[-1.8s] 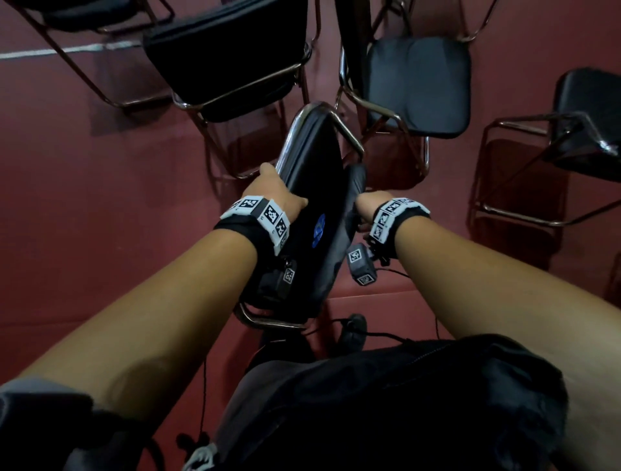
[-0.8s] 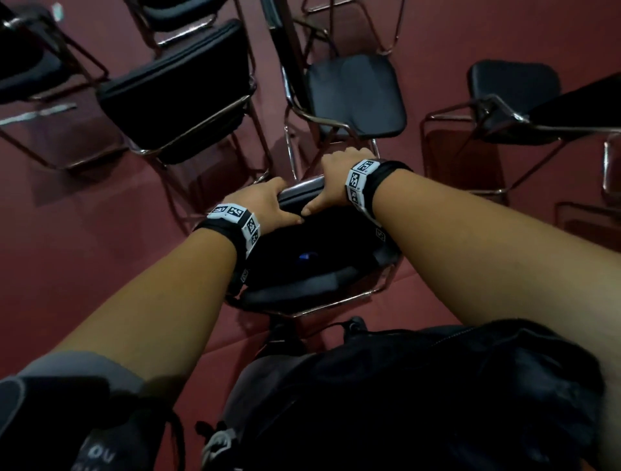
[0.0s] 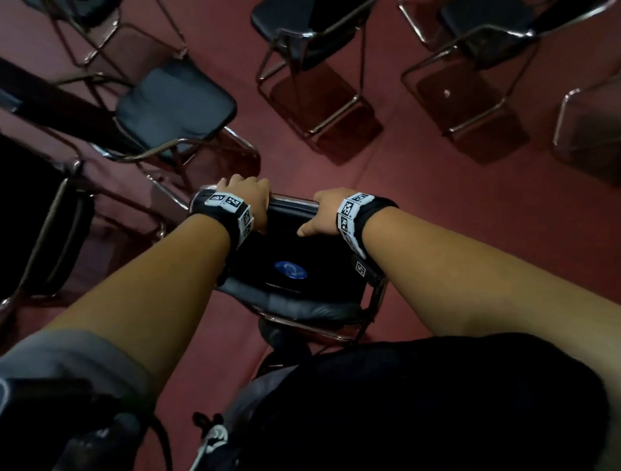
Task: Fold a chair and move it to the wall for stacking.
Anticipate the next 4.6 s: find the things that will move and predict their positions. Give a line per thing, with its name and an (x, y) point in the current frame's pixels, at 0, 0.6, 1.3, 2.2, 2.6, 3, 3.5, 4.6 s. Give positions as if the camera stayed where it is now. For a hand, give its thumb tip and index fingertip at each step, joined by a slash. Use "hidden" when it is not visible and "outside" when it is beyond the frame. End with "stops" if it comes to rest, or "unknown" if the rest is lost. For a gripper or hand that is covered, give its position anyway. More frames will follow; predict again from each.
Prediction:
black folding chair with blue sticker: (296, 267) (500, 303) outside outside outside outside outside outside
left hand: (265, 232)/(262, 200) (502, 275)/(519, 242) outside outside outside outside outside outside
right hand: (300, 233)/(319, 214) (541, 305)/(548, 294) outside outside outside outside outside outside

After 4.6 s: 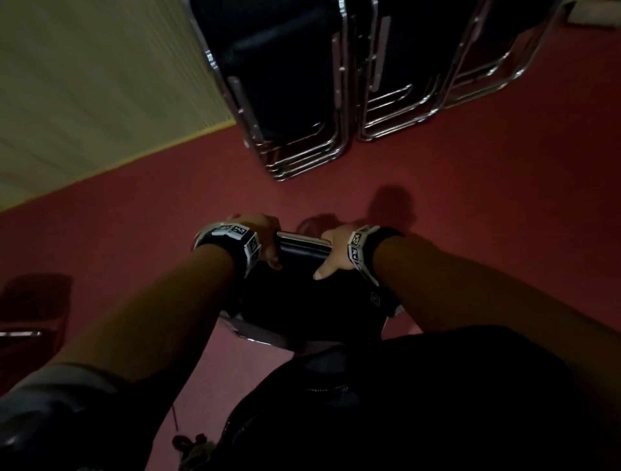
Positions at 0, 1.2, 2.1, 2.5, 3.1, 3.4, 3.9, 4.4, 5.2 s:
black folding chair with blue sticker: (306, 293) (427, 110) (553, 43) outside outside outside outside outside outside
left hand: (282, 269)/(276, 241) (432, 74)/(423, 60) (558, 10)/(547, 4) outside outside outside outside outside outside
right hand: (315, 276)/(323, 242) (452, 90)/(459, 81) (578, 32)/(571, 34) outside outside outside outside outside outside

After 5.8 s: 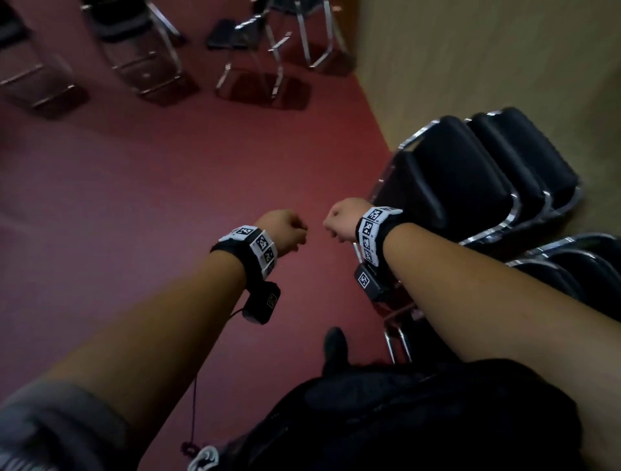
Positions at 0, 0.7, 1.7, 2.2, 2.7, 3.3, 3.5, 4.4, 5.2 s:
left hand: (299, 235)/(305, 234) (109, 181)/(119, 180) outside outside outside outside outside outside outside
right hand: (327, 221)/(331, 236) (131, 156)/(137, 163) outside outside outside outside outside outside outside

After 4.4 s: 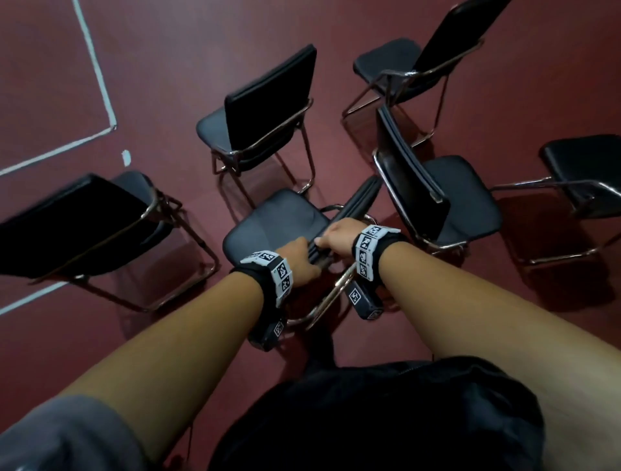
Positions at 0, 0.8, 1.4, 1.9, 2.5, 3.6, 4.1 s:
black folding chair with chrome frame: (306, 238) (306, 241) (308, 244) (302, 242) (287, 227) (272, 217) (297, 233)
left hand: (318, 267)/(305, 252) (282, 210)/(270, 205) (288, 200)/(276, 192) (281, 193)/(267, 185) (286, 201)/(271, 192) (256, 193)/(245, 182) (289, 225)/(286, 210)
right hand: (318, 241)/(325, 247) (283, 180)/(277, 190) (331, 246)/(340, 258) (332, 248)/(331, 256) (300, 173)/(286, 203) (244, 148)/(266, 180) (291, 178)/(297, 198)

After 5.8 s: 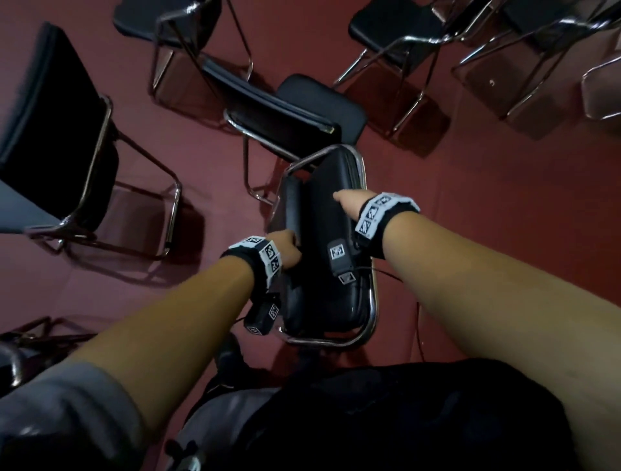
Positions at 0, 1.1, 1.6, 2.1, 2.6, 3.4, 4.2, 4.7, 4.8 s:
black folding chair with chrome frame: (320, 248) (347, 244) (388, 297) (572, 405) (615, 393) outside outside outside outside
left hand: (295, 255)/(296, 250) (357, 210)/(392, 194) (410, 278)/(432, 268) (584, 383)/(612, 366) outside outside outside outside outside
right hand: (343, 195)/(351, 205) (366, 220)/(390, 221) (415, 322)/(441, 324) (602, 441)/(620, 441) outside outside outside outside outside

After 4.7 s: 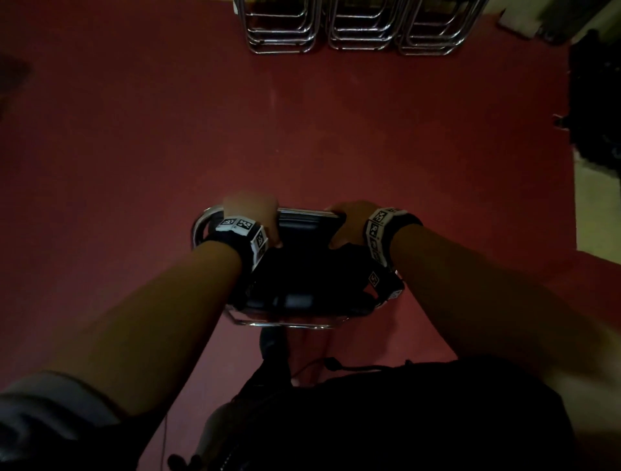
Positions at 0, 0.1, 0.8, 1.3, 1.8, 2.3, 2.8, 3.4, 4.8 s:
black folding chair with chrome frame: (303, 270) (300, 257) (379, 133) (423, 59) (393, 17) (377, 4) outside outside outside
left hand: (284, 246)/(269, 211) (282, 232)/(267, 198) (365, 109)/(354, 87) (409, 45)/(403, 22) (378, 0)/outside outside outside outside outside
right hand: (331, 245)/(325, 219) (329, 231)/(322, 207) (400, 117)/(390, 102) (445, 52)/(441, 42) outside outside outside outside outside

